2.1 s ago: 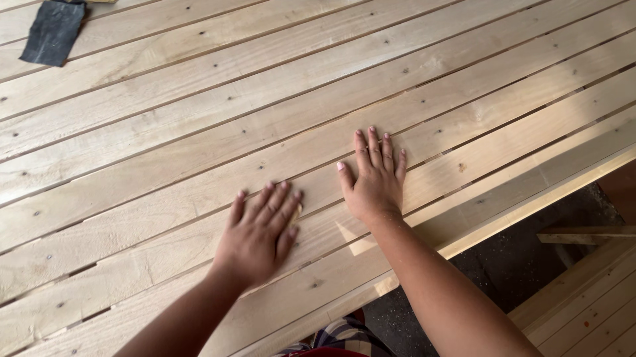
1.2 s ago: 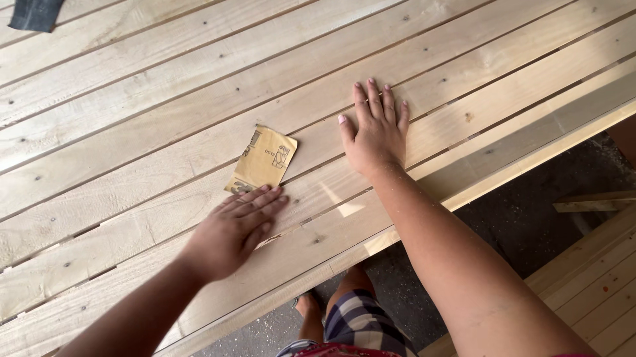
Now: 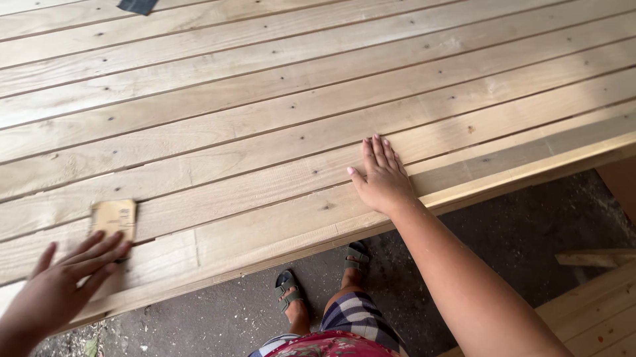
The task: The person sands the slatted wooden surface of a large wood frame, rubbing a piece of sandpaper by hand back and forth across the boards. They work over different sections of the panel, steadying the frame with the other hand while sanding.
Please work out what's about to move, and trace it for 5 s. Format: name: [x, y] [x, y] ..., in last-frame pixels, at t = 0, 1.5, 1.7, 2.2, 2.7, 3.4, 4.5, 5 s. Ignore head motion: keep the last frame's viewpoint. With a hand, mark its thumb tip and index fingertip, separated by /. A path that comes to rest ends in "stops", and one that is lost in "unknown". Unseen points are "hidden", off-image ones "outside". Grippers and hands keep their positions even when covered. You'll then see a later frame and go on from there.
tan sandpaper piece: [113, 222] [306, 190] [325, 186] [137, 233] [270, 190] [327, 170] [211, 215] [199, 224]
left hand: [130, 266]/[147, 230] [303, 225]/[309, 215] [325, 224]/[328, 216] [145, 270]/[158, 254] [258, 224]/[271, 215] [322, 204]/[331, 197] [212, 250]/[226, 241] [198, 241]/[210, 226]
right hand: [352, 167]/[369, 137] [338, 160]/[357, 143] stops

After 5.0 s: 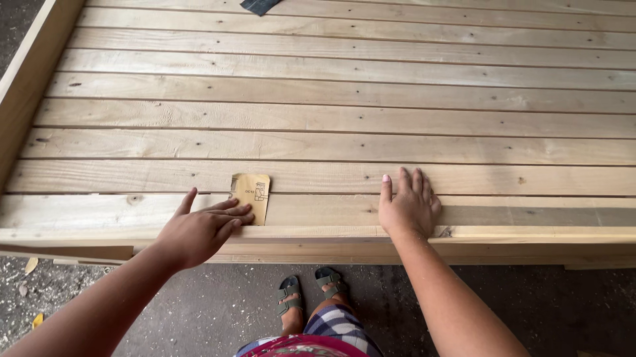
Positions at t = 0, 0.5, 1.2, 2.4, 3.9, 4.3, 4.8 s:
tan sandpaper piece: [249, 198] [249, 184] [249, 186] [362, 196] [257, 177] [256, 181] [320, 185]
left hand: [246, 212]/[256, 204] [240, 210]/[250, 204] [243, 207]/[252, 204] [343, 220]/[345, 221] [251, 204]/[257, 201] [246, 206]/[254, 203] [304, 210]/[311, 198]

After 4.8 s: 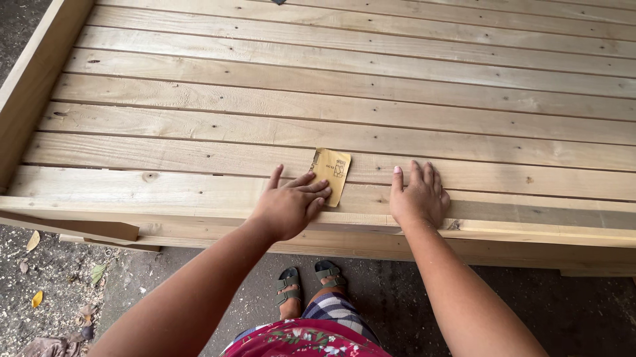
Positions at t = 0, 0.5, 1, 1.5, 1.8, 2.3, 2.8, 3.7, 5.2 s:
tan sandpaper piece: [329, 176] [276, 179] [257, 180] [348, 192] [374, 197] [370, 192] [291, 195] [425, 203] [246, 190]
left hand: [312, 199]/[319, 188] [265, 207]/[273, 195] [241, 206]/[249, 204] [328, 221]/[331, 218] [362, 220]/[356, 220] [348, 230]/[350, 185] [274, 206]/[278, 209] [433, 222]/[416, 224] [234, 219]/[244, 194]
right hand: [398, 170]/[417, 161] [397, 172]/[415, 163] [398, 172]/[415, 164] [397, 172]/[415, 164] [398, 171]/[417, 163] [402, 170]/[417, 162] [401, 174]/[410, 166] [450, 175]/[433, 169] [378, 172]/[381, 165]

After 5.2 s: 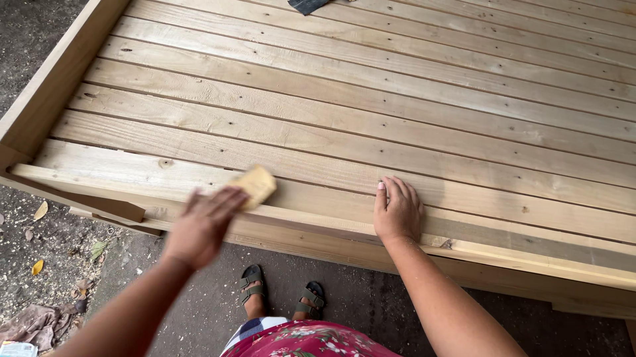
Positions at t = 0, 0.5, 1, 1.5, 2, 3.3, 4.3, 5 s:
tan sandpaper piece: [251, 188] [325, 200] [338, 202] [218, 200] [293, 220] [357, 235] [251, 199] [309, 193]
left hand: [237, 214]/[250, 192] [304, 213]/[315, 208] [311, 211]/[326, 209] [201, 209]/[215, 209] [289, 222]/[318, 206] [349, 238]/[378, 227] [245, 205]/[273, 186] [306, 196]/[329, 176]
right hand: [380, 186]/[384, 179] [378, 191]/[384, 182] [392, 199]/[411, 187] [393, 200]/[411, 198] [395, 204]/[412, 200] [397, 209]/[425, 201] stops

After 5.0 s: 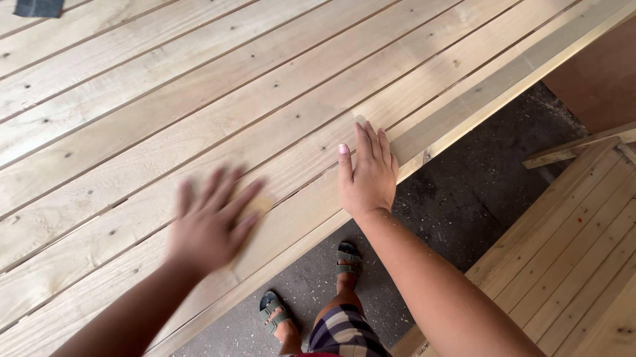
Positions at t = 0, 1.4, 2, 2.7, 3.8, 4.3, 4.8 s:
tan sandpaper piece: [256, 210] [211, 258] [283, 188] [314, 111] [334, 116] [291, 205] [296, 190]
left hand: [257, 216]/[259, 177] [211, 251]/[218, 211] [277, 190]/[283, 155] [312, 112]/[312, 82] [332, 128]/[333, 95] [284, 215]/[296, 180] [321, 158]/[327, 124]
right hand: [343, 147]/[360, 124] [333, 151]/[354, 127] [337, 151]/[354, 128] [338, 154]/[353, 132] stops

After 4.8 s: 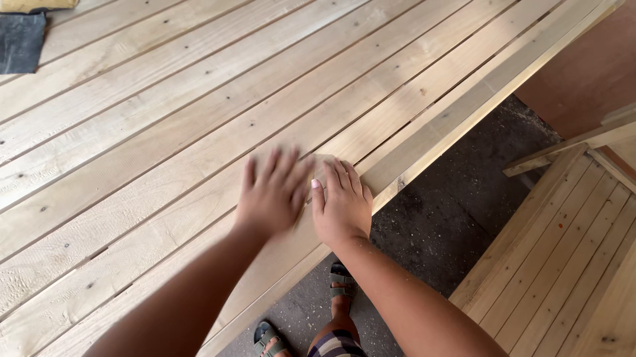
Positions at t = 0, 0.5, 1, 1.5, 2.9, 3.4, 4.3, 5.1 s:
tan sandpaper piece: [277, 223] [281, 208] [264, 238] [283, 167] [229, 264] [190, 278] [278, 161] [135, 255]
left hand: [302, 189]/[305, 155] [278, 212]/[287, 177] [260, 243]/[268, 205] [279, 171]/[284, 141] [227, 258]/[230, 223] [155, 270]/[151, 255] [56, 267]/[15, 257] [50, 268]/[28, 256]
right hand: [316, 183]/[328, 162] [316, 185]/[328, 162] [316, 181]/[329, 160] [317, 185]/[330, 163] [317, 176]/[329, 153] [187, 266]/[173, 227] [267, 181]/[258, 136] [185, 309]/[154, 275]

